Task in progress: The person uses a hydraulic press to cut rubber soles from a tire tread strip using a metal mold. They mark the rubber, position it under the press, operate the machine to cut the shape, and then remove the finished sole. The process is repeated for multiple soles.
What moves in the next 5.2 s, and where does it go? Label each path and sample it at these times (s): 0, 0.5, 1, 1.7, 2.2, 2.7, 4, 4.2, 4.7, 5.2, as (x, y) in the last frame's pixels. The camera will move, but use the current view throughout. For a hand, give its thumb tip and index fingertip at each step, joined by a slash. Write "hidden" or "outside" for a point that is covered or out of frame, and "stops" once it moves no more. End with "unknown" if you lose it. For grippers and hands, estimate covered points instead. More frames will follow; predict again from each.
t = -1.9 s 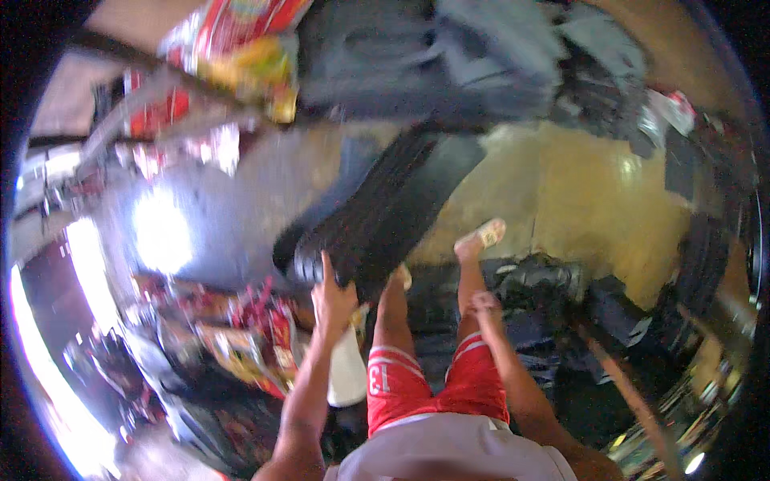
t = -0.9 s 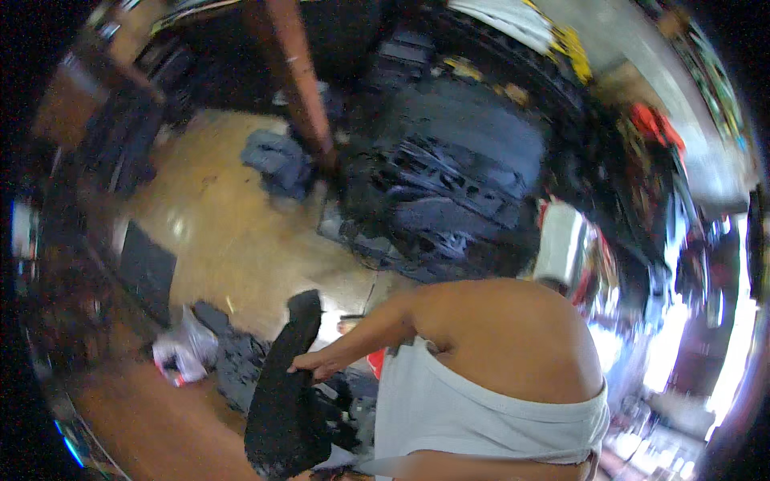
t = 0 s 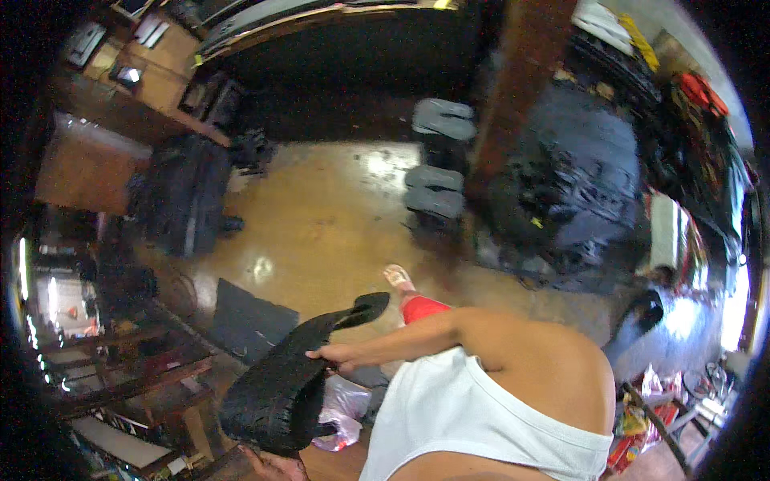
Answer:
black tire tread strip: (286, 373) (215, 288) (147, 169) (231, 56) outside (314, 11) (294, 5) (290, 14) (301, 7) (297, 12)
left hand: (259, 451)/(236, 449) (164, 315)/(169, 312) (139, 174)/(144, 161) (146, 94)/(160, 54) (219, 31)/(210, 16) (236, 38)/(242, 33) (216, 50)/(213, 45) (216, 55)/(214, 52) (218, 41)/(227, 22) (230, 24)/(233, 34)
right hand: (303, 354)/(304, 364) (254, 273)/(268, 297) (256, 172)/(258, 206) (337, 63)/(341, 62) outside (368, 11)/(375, 20) outside outside/(332, 2) (345, 8)/(357, 14) (355, 5)/(366, 11)

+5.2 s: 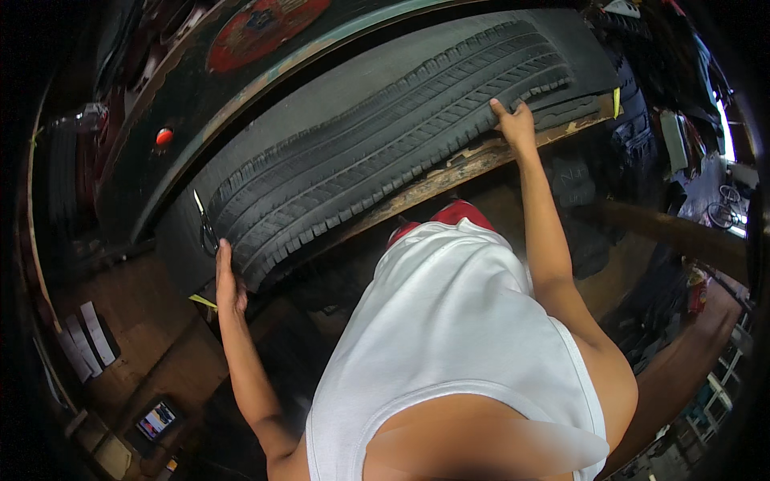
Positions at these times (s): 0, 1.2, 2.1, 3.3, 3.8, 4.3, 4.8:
black tire tread strip: (379, 147) (373, 160) (359, 174) (383, 151) (366, 109) (357, 104) (373, 99)
left hand: (223, 243)/(231, 240) (251, 243)/(248, 236) (379, 260)/(382, 250) (396, 235)/(392, 220) (360, 161)/(349, 162) outside outside
right hand: (489, 100)/(499, 102) (429, 162)/(456, 140) (378, 129)/(403, 86) (436, 198)/(438, 188) (396, 124)/(404, 117) (406, 117)/(414, 128) (455, 162)/(460, 160)

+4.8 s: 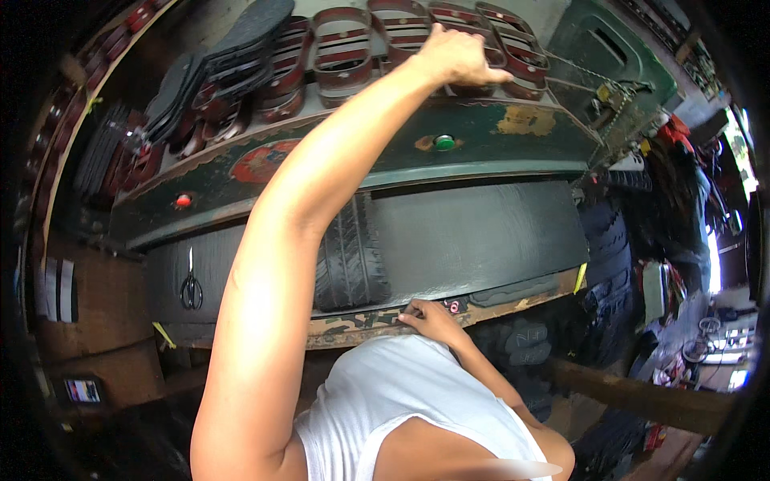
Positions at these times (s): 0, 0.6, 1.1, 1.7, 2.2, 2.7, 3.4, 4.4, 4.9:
black tire tread strip: (353, 253) (353, 253) (353, 253) (353, 253) (353, 253) (353, 253) (353, 253) (341, 252) (352, 269)
red metal sole-shaped cutting mold: (467, 38) (345, 222) (267, 258) (336, 240) (339, 247) (341, 250) (341, 251) (339, 250) (345, 255)
left hand: (508, 83)/(471, 48) (373, 343)/(338, 276) (320, 336)/(275, 288) (369, 303)/(348, 263) (307, 249)/(314, 245) (326, 249)/(317, 245) (329, 258)/(321, 251) (326, 255)/(321, 259) (340, 245)/(332, 255)
right hand: (401, 319)/(408, 316) (404, 337)/(409, 316) (404, 338)/(407, 319) (384, 318)/(393, 276) (370, 314)/(368, 246) (370, 313)/(366, 251) (372, 320)/(368, 252) (364, 284)/(371, 253) (385, 265)/(391, 248)

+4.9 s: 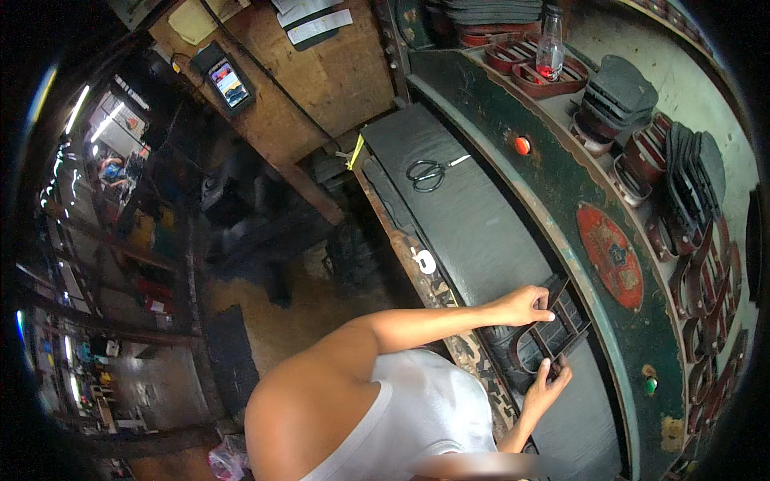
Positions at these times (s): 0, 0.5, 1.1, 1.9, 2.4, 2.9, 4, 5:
black tire tread strip: (538, 340) (534, 322) stops
left hand: (552, 318)/(538, 312) (574, 155)/(575, 125) (569, 151)/(572, 125) (552, 145)/(562, 119) (531, 129)/(542, 99) (513, 107)/(512, 75) (509, 98)/(508, 82) (515, 111)/(522, 91)
right hand: (547, 363)/(560, 357) (679, 387)/(693, 396) (676, 395)/(694, 396) (674, 399)/(691, 403) (669, 393)/(690, 407) (669, 391)/(689, 411) (664, 393)/(684, 412) (659, 391)/(680, 408)

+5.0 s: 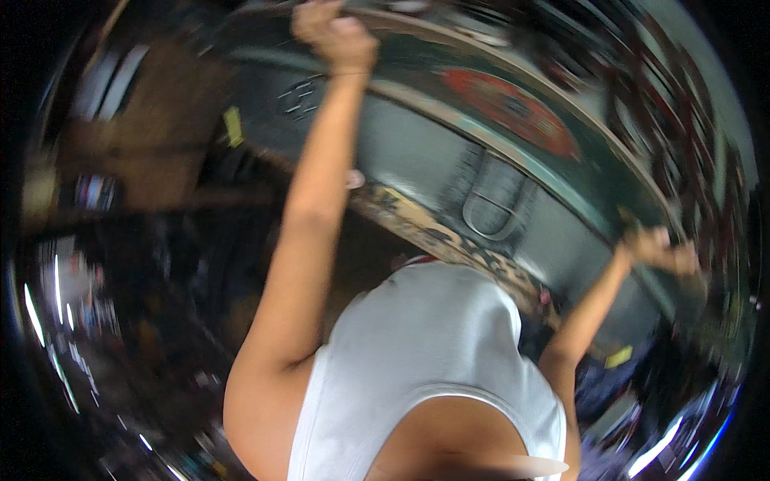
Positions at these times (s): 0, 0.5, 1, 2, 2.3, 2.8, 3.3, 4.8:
left hand: (351, 22)/(343, 1) (371, 18)/(356, 2) (351, 15)/(341, 4) outside outside (354, 9)/outside (370, 8)/outside (363, 6)/outside
right hand: (659, 225)/(690, 240) (670, 231)/(690, 231) (527, 278)/(542, 270) (539, 275)/(547, 272) (666, 197)/(701, 213) (658, 206)/(685, 221) (662, 218)/(691, 226) (656, 218)/(683, 228)

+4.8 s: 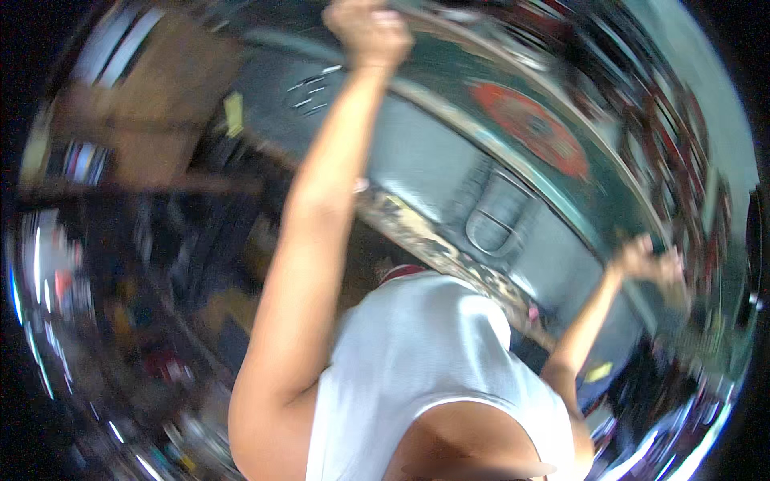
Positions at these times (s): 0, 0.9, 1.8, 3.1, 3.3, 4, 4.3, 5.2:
left hand: (395, 10)/outside (372, 5)/outside (413, 20)/(399, 3) outside outside (471, 98)/(466, 90) (472, 96)/(469, 87) (467, 136)/(463, 129)
right hand: (648, 237)/(673, 246) (649, 245)/(675, 252) (625, 245)/(642, 243) (686, 205)/(706, 209) (682, 207)/(705, 209) (564, 197)/(584, 185) (566, 191)/(586, 180) (563, 234)/(576, 219)

